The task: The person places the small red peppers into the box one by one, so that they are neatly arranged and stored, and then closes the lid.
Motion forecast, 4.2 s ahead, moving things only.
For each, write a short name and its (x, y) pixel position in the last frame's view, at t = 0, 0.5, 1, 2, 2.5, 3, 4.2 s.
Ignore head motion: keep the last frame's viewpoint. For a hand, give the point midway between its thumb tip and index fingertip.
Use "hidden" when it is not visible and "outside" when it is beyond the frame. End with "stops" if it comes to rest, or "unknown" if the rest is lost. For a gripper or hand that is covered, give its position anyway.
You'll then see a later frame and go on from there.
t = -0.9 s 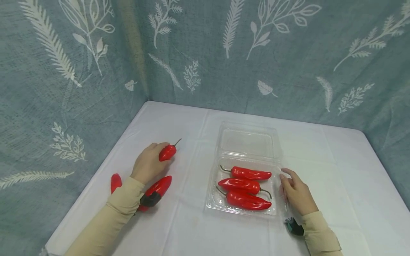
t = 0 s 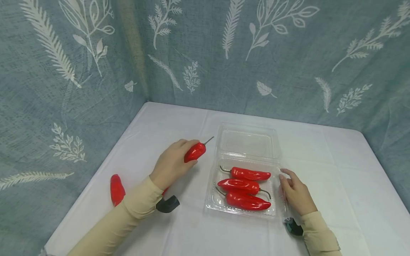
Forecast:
red pepper: (189, 155) (210, 157) (226, 158) (248, 172) (249, 172) stops
left hand: (190, 151) (209, 153) (225, 156) (243, 172) (245, 171) (247, 171) (242, 166)

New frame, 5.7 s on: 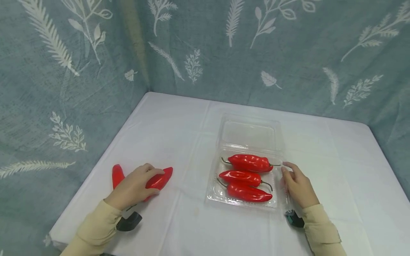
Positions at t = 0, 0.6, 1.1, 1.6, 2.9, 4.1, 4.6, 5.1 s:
red pepper: (154, 183) (157, 181) (159, 179) (166, 174) (216, 153) (257, 173) (257, 178) (255, 177)
left hand: (155, 181) (156, 179) (158, 176) (165, 171) (214, 152) (253, 171) (251, 175) (247, 175)

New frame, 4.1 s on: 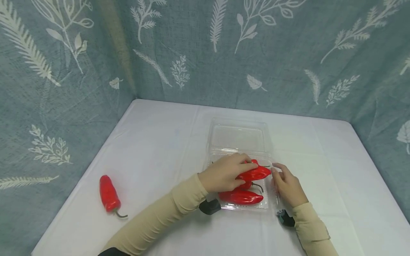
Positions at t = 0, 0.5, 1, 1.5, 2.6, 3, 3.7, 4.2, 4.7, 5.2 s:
red pepper: (247, 175) (247, 180) (245, 179) (244, 179) (241, 185) stops
red pepper: (109, 193) (109, 193) (109, 193) (109, 193) (109, 193) (109, 193) (109, 193) (109, 190) (111, 190) (114, 179)
left hand: (242, 173) (240, 178) (237, 178) (237, 177) (231, 180) (215, 173) (122, 163) (108, 185) (109, 185) (112, 177)

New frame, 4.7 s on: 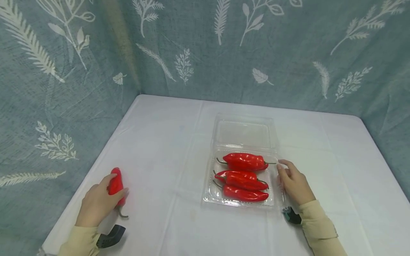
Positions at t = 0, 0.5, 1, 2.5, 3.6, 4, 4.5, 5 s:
red pepper: (117, 187) (118, 177) (129, 165) (203, 148) (248, 167) (248, 170) stops
left hand: (114, 181) (117, 173) (125, 162) (199, 149) (240, 166) (240, 169) (239, 171) (235, 171)

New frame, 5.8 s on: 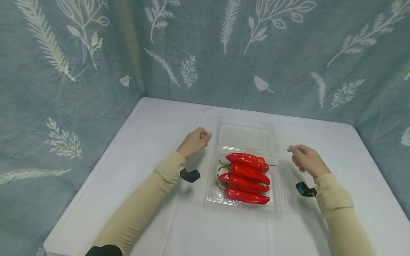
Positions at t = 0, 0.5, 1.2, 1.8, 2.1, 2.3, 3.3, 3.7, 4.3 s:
clear plastic box lid: (245, 138) (245, 138) (245, 136) (248, 130) (251, 124) (253, 122) (254, 162) (248, 175) (247, 176)
left hand: (202, 135) (208, 133) (209, 133) (210, 129) (211, 126) (210, 127) (203, 163) (200, 178) (203, 183)
right hand: (278, 148) (265, 140) (263, 139) (267, 135) (273, 133) (276, 133) (287, 185) (278, 197) (276, 197)

